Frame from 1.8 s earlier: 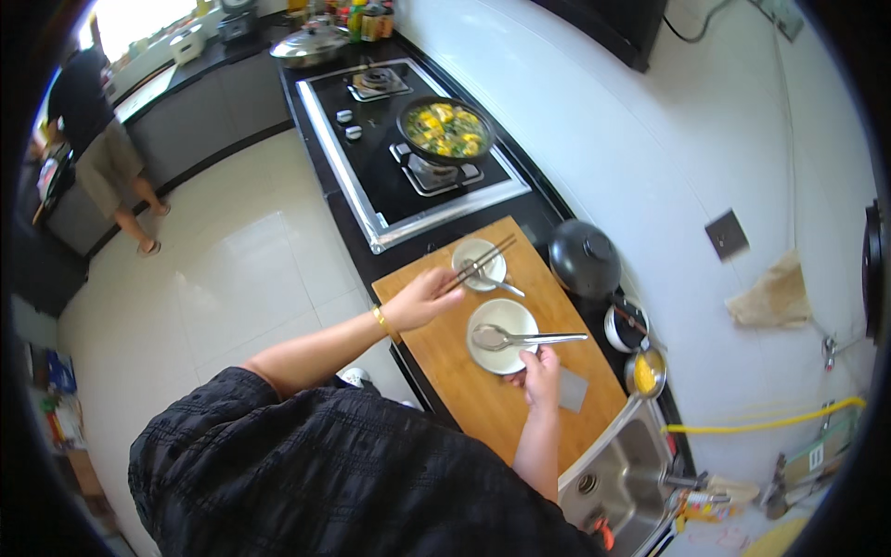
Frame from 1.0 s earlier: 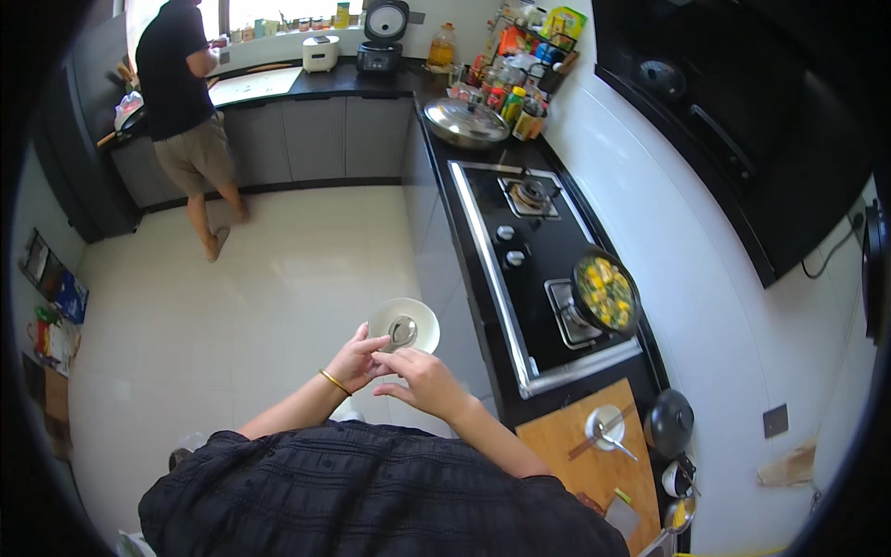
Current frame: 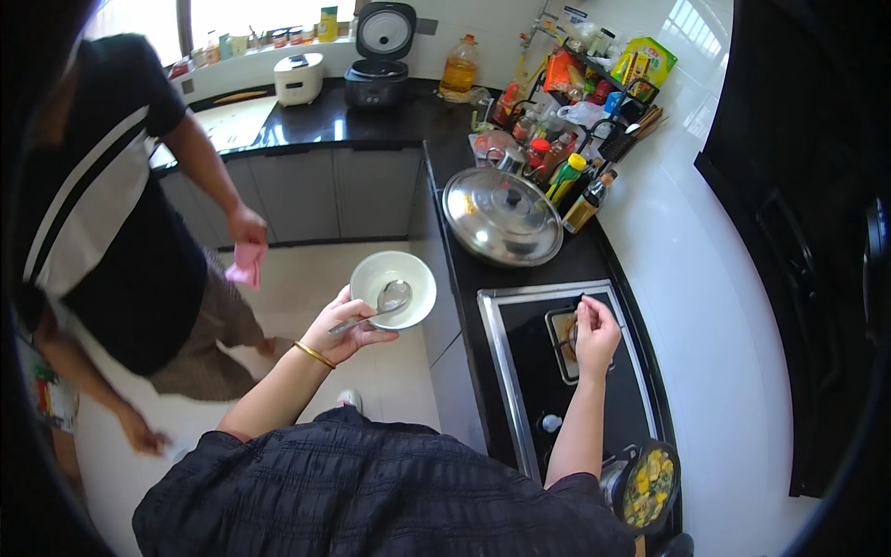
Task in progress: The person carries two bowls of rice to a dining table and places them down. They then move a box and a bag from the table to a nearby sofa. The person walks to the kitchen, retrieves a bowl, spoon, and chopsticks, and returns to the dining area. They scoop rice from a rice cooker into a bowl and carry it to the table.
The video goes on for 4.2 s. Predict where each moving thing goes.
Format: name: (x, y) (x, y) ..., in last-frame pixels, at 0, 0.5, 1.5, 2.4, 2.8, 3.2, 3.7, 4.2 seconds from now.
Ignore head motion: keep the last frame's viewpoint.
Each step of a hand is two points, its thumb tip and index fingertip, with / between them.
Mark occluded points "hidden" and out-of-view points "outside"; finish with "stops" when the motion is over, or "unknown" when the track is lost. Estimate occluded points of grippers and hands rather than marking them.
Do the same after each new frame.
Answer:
empty white bowl: (393, 290) (404, 156) (486, 137) (472, 124) (408, 111) (199, 194) (97, 318) (62, 403)
metal spoon: (377, 306) (389, 165) (473, 139) (459, 128) (397, 120) (196, 209) (102, 331) (68, 408)
reddish-brown wooden chopsticks: hidden hidden (658, 125) (663, 67) (486, 69) (221, 160) (103, 302) (57, 395)
left hand: (372, 309)/(380, 279) (386, 164)/(397, 152) (472, 132)/(482, 134) (456, 122)/(466, 120) (393, 116)/(400, 111) (195, 206)/(193, 201) (98, 332)/(96, 332) (66, 407)/(67, 416)
right hand: (583, 305)/(584, 300) (610, 174)/(612, 177) (643, 122)/(651, 133) (668, 59)/(671, 62) (500, 47)/(494, 51) (232, 162)/(230, 175) (117, 290)/(115, 306) (62, 362)/(55, 372)

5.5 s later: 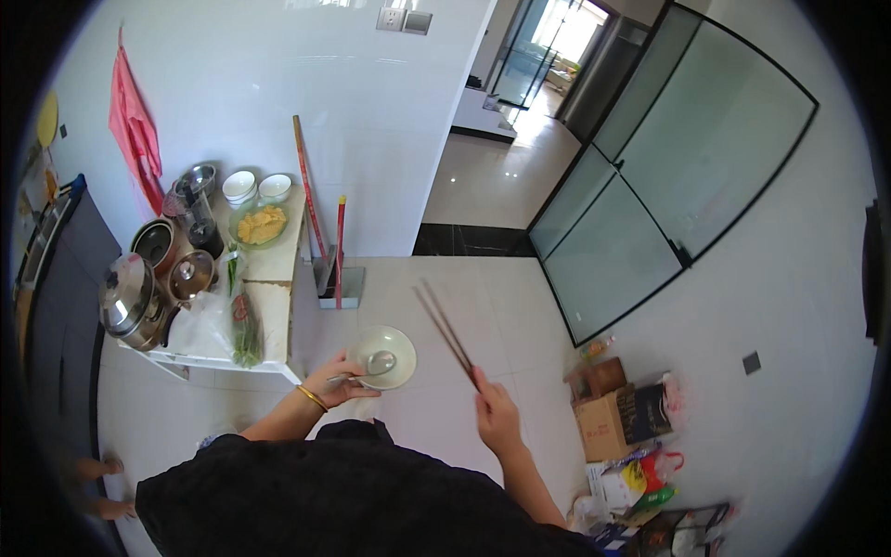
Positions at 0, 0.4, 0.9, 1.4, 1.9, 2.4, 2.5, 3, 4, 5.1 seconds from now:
empty white bowl: (380, 358) (461, 218) (527, 151) (516, 111) (549, 96) (546, 88) (551, 87) (567, 91) (575, 82) (561, 66)
metal spoon: (368, 369) (452, 223) (522, 154) (513, 112) (545, 96) (544, 88) (548, 88) (565, 91) (574, 82) (560, 66)
reddish-brown wooden chopsticks: (451, 338) (535, 229) (584, 181) (544, 116) (573, 113) (560, 92) (572, 97) (596, 106) (595, 96) (570, 72)
left hand: (361, 373)/(369, 349) (449, 222)/(449, 214) (520, 150)/(521, 150) (513, 110)/(511, 110) (544, 94)/(544, 95) (544, 86)/(543, 87) (548, 86)/(547, 87) (564, 89)/(563, 90) (573, 81)/(572, 82) (560, 65)/(560, 66)
right hand: (484, 401)/(483, 373) (547, 262)/(549, 244) (588, 199)/(592, 189) (553, 129)/(554, 123) (573, 119)/(576, 119) (565, 98)/(566, 96) (575, 102)/(576, 102) (595, 108)/(597, 110) (597, 98)/(598, 99) (573, 74)/(573, 74)

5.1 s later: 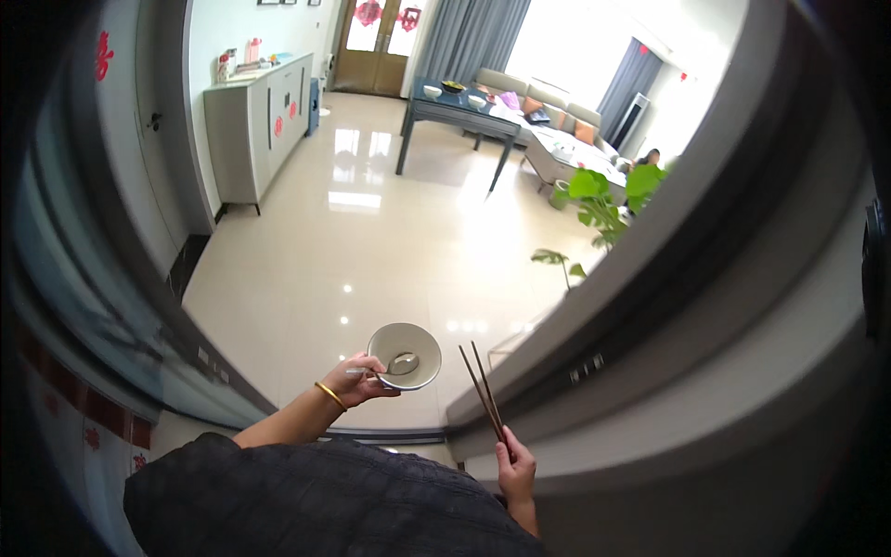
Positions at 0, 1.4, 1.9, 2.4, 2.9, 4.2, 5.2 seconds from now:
empty white bowl: (404, 356) (399, 105) (402, 82) (399, 69) (391, 67) (432, 83) (432, 82)
metal spoon: (390, 366) (395, 109) (398, 85) (395, 71) (388, 68) (430, 82) (429, 81)
reddish-brown wooden chopsticks: (486, 395) (454, 112) (461, 111) (447, 99) (445, 98) (434, 86) (431, 86)
left hand: (381, 369)/(390, 362) (386, 120)/(386, 123) (392, 95)/(393, 98) (390, 79)/(391, 82) (383, 75)/(385, 78) (428, 91)/(431, 94) (437, 82)/(438, 85)
right hand: (498, 445)/(505, 430) (460, 122)/(462, 120) (450, 119)/(450, 121) (441, 104)/(441, 106) (438, 102)/(437, 104) (426, 90)/(432, 88) (429, 88)/(434, 89)

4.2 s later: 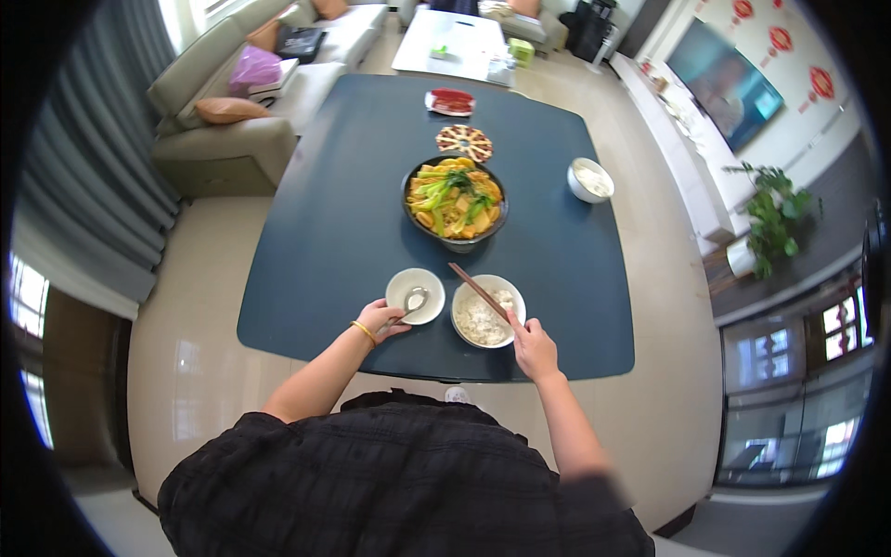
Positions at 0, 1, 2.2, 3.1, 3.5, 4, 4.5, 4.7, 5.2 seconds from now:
reddish-brown wooden chopsticks: (484, 295) (496, 311) (496, 311) (496, 311) (496, 311) (496, 311) hidden hidden hidden
round patterned wooden trivet: (464, 142) (464, 142) (502, 172) (533, 229) (533, 229) (533, 229) (533, 229) hidden hidden
left hand: (403, 311)/(402, 301) (365, 264)/(358, 260) (345, 296)/(334, 291) (367, 255)/(366, 249) (502, 281)/(504, 268) (696, 406)/(693, 397) (755, 374)/(754, 368) (775, 388)/(776, 383) (785, 346)/(784, 341)
right hand: (519, 335)/(510, 311) (568, 330)/(575, 312) (512, 209)/(511, 191) (554, 290)/(559, 284) (620, 405)/(626, 399) (671, 508)/(675, 507) (732, 488)/(734, 489) (734, 494)/(736, 496) (785, 420)/(787, 421)

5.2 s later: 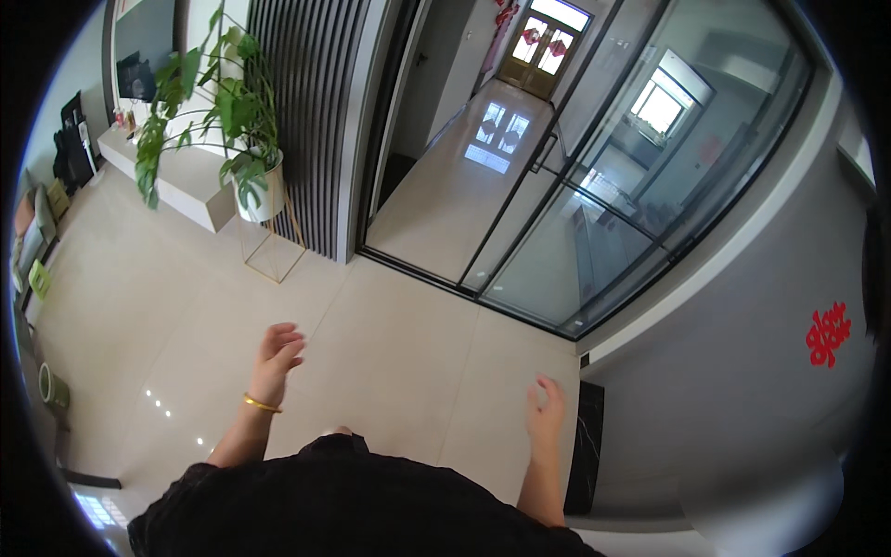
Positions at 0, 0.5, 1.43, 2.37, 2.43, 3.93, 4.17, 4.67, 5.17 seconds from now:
left hand: (297, 344)/(293, 329) (384, 162)/(383, 156) (474, 95)/(472, 93) (546, 105)/(545, 102) (552, 106)/(551, 103) (641, 144)/(641, 143) (648, 147)/(647, 145) (659, 150)/(659, 148) (664, 149)/(663, 146)
right hand: (530, 390)/(538, 379) (509, 228)/(515, 224) (506, 137)/(510, 136) (584, 134)/(586, 133) (590, 140)/(593, 140) (657, 170)/(659, 171) (663, 165)/(665, 166) (671, 171)/(672, 173) (668, 163)/(668, 163)

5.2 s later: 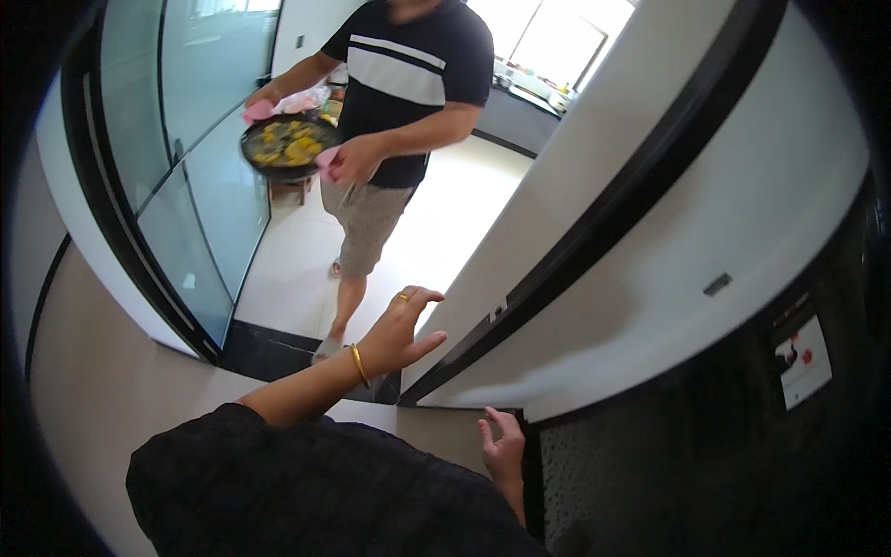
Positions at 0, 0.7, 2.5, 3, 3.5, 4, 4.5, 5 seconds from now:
left hand: (442, 339)/(439, 303) (442, 275)/(435, 245) (452, 129)/(451, 124) (493, 116)/(495, 112) (513, 116)/(514, 112) (553, 124)/(556, 122) (592, 149)/(595, 149) (611, 169)/(612, 170)
right hand: (483, 423)/(490, 411) (433, 350)/(434, 336) (611, 168)/(626, 162) (574, 156)/(580, 158) (572, 146)/(575, 148) (582, 154)/(585, 157) (611, 177)/(613, 180) (634, 182)/(636, 185)

